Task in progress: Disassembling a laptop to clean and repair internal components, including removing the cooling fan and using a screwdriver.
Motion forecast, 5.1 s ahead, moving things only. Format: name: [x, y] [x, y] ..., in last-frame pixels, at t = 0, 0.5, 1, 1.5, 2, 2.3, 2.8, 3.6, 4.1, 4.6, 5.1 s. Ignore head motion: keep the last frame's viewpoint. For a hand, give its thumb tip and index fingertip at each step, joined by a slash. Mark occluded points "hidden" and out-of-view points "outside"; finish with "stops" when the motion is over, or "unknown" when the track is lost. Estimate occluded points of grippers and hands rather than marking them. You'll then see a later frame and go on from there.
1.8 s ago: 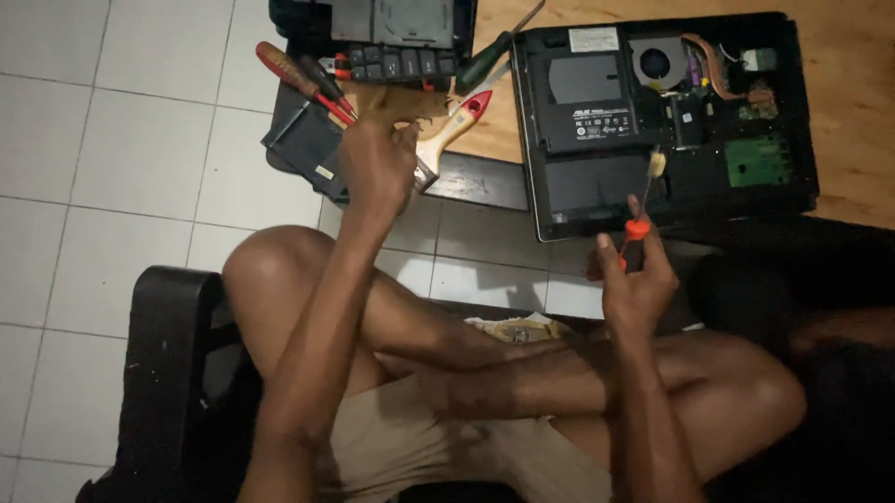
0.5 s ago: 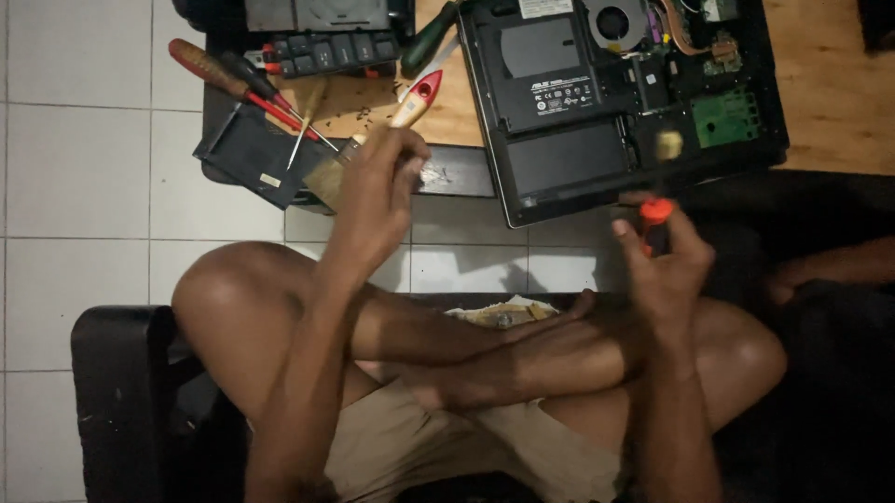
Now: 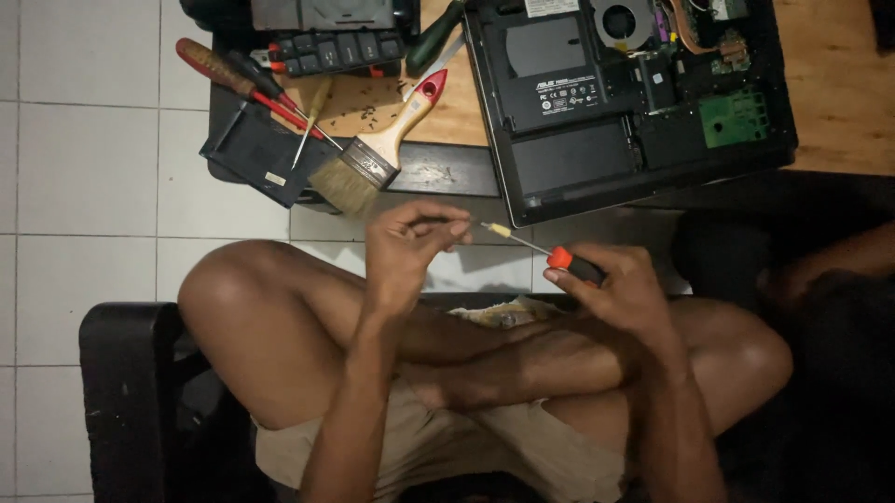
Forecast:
orange and black screwdriver: [559, 258] [559, 269] [557, 266] [554, 275] [661, 227] [698, 221] [592, 199] [562, 212] [565, 208] [568, 208] [552, 189]
tiny black screw: [473, 221] [472, 242] [469, 242] [469, 248] [565, 160] hidden hidden hidden hidden hidden hidden
left hand: [466, 223]/[463, 213] [467, 241]/[470, 235] [465, 245]/[464, 234] [464, 247]/[464, 239] [524, 202]/[528, 212] [524, 198]/[531, 209] [524, 199]/[533, 214] [519, 202]/[533, 219] [518, 204]/[531, 224] [517, 204]/[536, 217] [505, 213]/[501, 208]
right hand: [550, 275]/[561, 264] [552, 286]/[548, 272] [554, 282]/[550, 268] [549, 294]/[546, 282] [668, 247]/[683, 227] [722, 222]/[814, 193] [608, 188]/[660, 163] [574, 225]/[606, 188] [579, 219]/[611, 187] [571, 209]/[611, 195] [573, 210]/[586, 187]

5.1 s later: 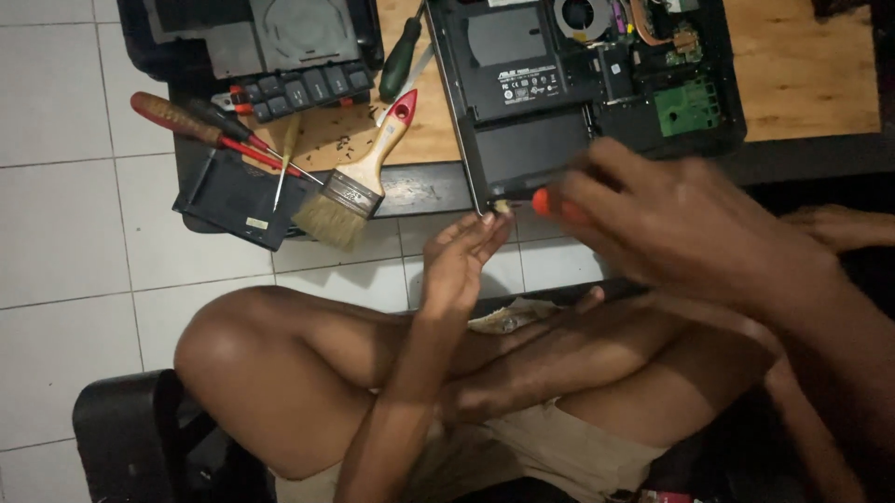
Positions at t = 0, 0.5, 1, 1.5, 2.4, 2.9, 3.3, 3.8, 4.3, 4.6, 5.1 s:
orange and black screwdriver: [543, 203] [526, 197] [509, 196] [515, 191] [511, 200] [517, 196] [518, 188] [515, 190] [508, 199] [510, 195] [517, 193]
left hand: [492, 223]/[487, 218] [483, 209]/[481, 200] [520, 200]/[518, 193] [503, 198]/[511, 188] [506, 200]/[514, 183] [474, 186]/[481, 185] [486, 209]/[489, 234] [484, 207]/[497, 226] stops
right hand: [566, 221]/[576, 196] [514, 179]/[567, 157] [539, 167]/[583, 172] [554, 172]/[560, 132] [543, 213]/[545, 138] [520, 209]/[561, 168] [533, 196]/[534, 161] [531, 204]/[534, 169] [528, 215]/[526, 172] [525, 194]/[543, 173] [545, 205]/[553, 169]

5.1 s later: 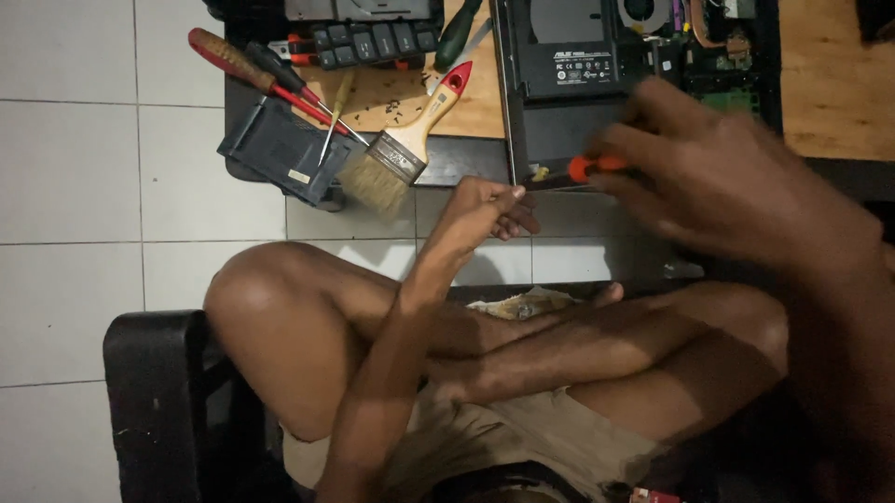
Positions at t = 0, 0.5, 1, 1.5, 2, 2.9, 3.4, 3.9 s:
orange and black screwdriver: [579, 169] [578, 172] [609, 171] [565, 173] [717, 164] [733, 145] [744, 140] [757, 147]
left hand: [527, 190]/[536, 208] [525, 190]/[536, 209] [525, 190]/[536, 208] [520, 198]/[532, 213] [532, 112]/[504, 137] [549, 161]/[512, 147] [564, 165]/[548, 144] [581, 168]/[609, 150]
right hand: [607, 183]/[619, 149] [587, 174]/[604, 155] [635, 167]/[644, 154] [583, 185]/[584, 172] [764, 160]/[772, 155] [703, 171]/[726, 168] [721, 164]/[739, 159] [733, 172]/[757, 165]

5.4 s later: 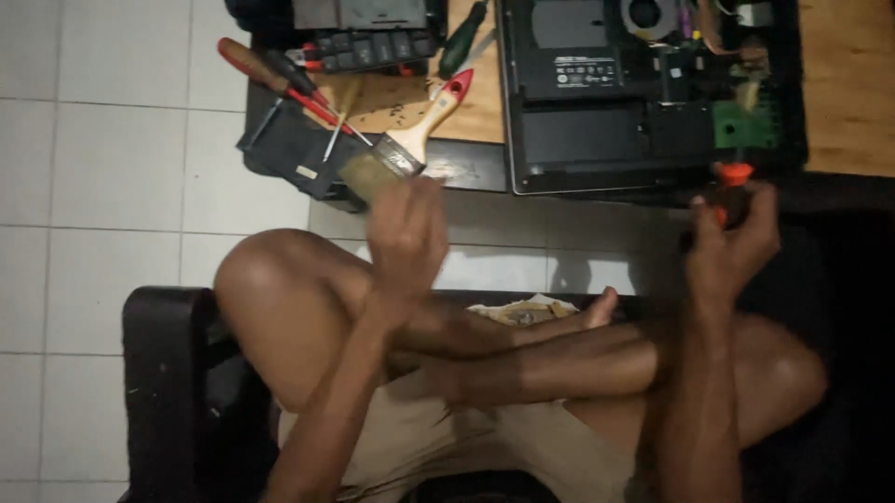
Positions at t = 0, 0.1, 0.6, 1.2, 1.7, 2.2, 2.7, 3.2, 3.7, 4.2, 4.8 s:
orange and black screwdriver: [736, 173] [743, 166] [736, 161] [734, 159] [733, 160] [735, 159] [732, 159] [743, 159] [585, 221] [576, 224] [643, 196]
tiny black screw: hidden hidden hidden hidden hidden hidden hidden hidden hidden [502, 184] [581, 114]
left hand: [432, 199]/[435, 187] [393, 161]/[395, 153] [381, 118]/[389, 127] [375, 123]/[392, 120] [379, 117]/[401, 100] [363, 122]/[380, 113] [401, 116]/[385, 135] [413, 127]/[413, 116] [491, 166]/[491, 150] [496, 184]/[492, 175] [473, 138]/[507, 76]
right hand: [700, 201]/[724, 188] [699, 195]/[723, 178] [691, 186]/[713, 178] [692, 182]/[712, 178] [689, 180]/[712, 186] [689, 179]/[712, 182] [687, 181]/[712, 182] [696, 182]/[718, 180] [587, 247]/[588, 224] [584, 250]/[581, 236] [633, 225]/[636, 202]

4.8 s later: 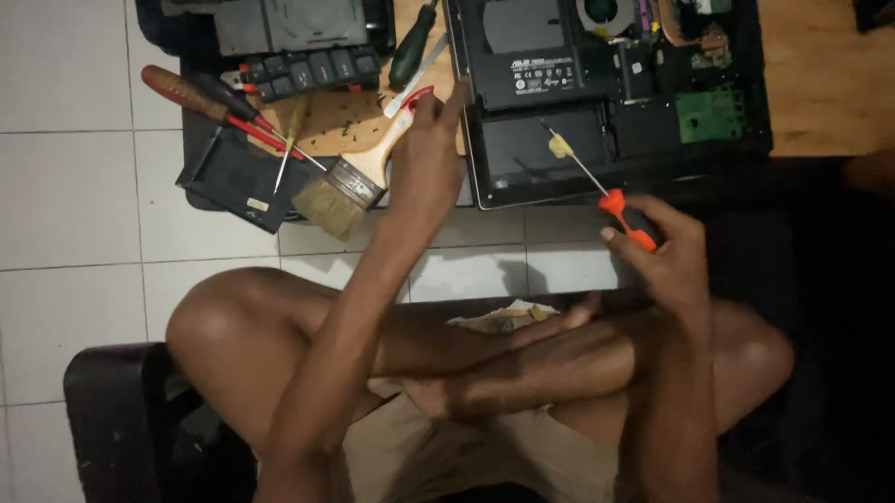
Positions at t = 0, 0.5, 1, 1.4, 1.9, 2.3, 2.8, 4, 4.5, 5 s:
orange and black screwdriver: [613, 203] [778, 148] [775, 148] [770, 154] [721, 144] [673, 143] [679, 163] [675, 172] stops
left hand: [433, 153]/[462, 86] [452, 141]/[467, 84] [575, 189]/[599, 148] [596, 177]/[597, 150] [590, 189]/[598, 153] [586, 188]/[597, 154] [571, 188]/[596, 156] [571, 202]/[595, 158] [565, 204]/[593, 158] [561, 204]/[594, 159]
right hand: [605, 234]/[606, 209] [831, 160]/[868, 149] [861, 114]/outside [857, 135]/outside [772, 138]/[789, 121] [669, 142]/[736, 122] [684, 160]/[716, 123] [685, 170]/[713, 143] [677, 170]/[735, 128] [681, 168]/[719, 137]

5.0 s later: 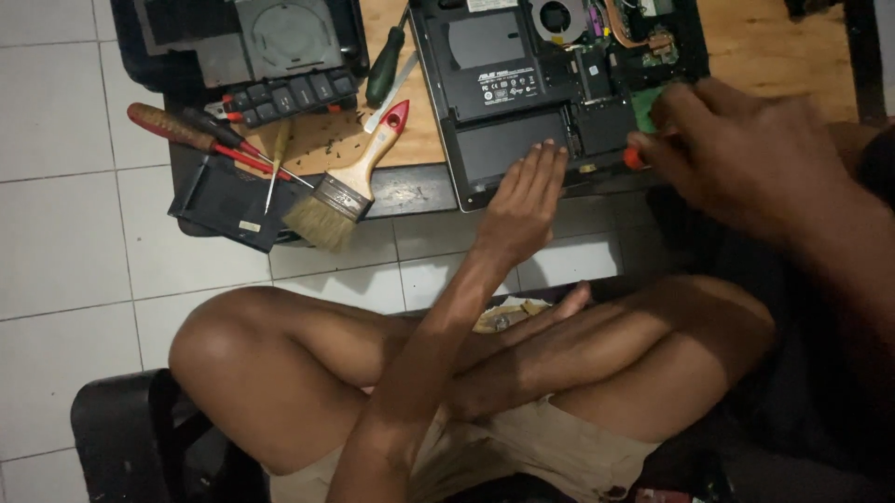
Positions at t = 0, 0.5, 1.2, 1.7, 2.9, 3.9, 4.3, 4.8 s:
orange and black screwdriver: [635, 156] [634, 158] [615, 167] [611, 162] [592, 153] [593, 151] [595, 152] [587, 153]
left hand: [538, 199]/[563, 154] [546, 199]/[562, 158] [517, 224]/[547, 160] [510, 212]/[541, 155] [526, 189]/[539, 151] stops
right hand: [639, 153]/[669, 122] [648, 147]/[671, 128] [637, 179]/[639, 146] [624, 171]/[638, 142] [592, 145]/[621, 124] [603, 151]/[610, 121] [594, 130]/[622, 100] [593, 147]/[609, 115]

